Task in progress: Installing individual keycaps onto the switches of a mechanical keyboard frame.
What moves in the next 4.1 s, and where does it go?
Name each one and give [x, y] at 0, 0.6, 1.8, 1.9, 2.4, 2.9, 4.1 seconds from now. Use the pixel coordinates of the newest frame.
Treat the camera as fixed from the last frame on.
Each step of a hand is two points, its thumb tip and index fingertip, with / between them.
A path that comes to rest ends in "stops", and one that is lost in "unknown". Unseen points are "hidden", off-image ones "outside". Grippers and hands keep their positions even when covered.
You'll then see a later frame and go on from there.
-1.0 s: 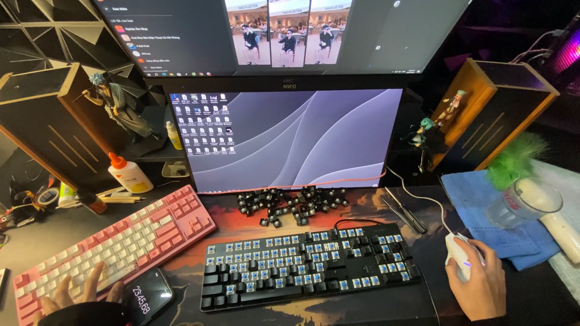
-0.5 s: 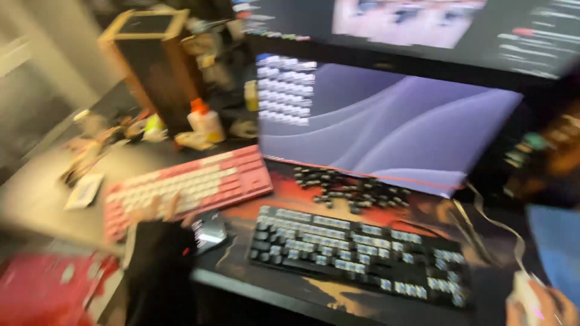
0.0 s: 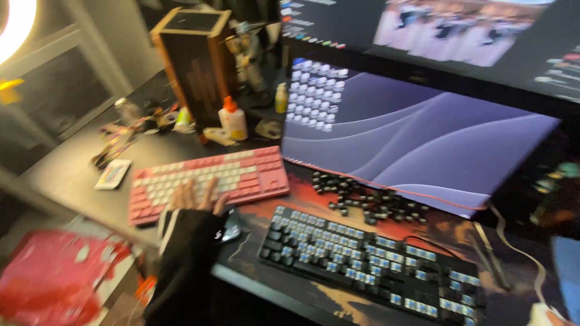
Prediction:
white wired computer mouse: [542, 316] outside outside stops
left hand: [224, 210]/[224, 191] [214, 195]/[205, 177] [214, 203]/[200, 185] [214, 204]/[200, 185] [214, 205]/[200, 186] [212, 202]/[199, 187] [186, 204]/[173, 190]
right hand: [532, 316]/[545, 295] outside/[545, 316] outside/[553, 321] outside/[557, 320] outside/[549, 317] outside/[553, 317] outside/[548, 322]

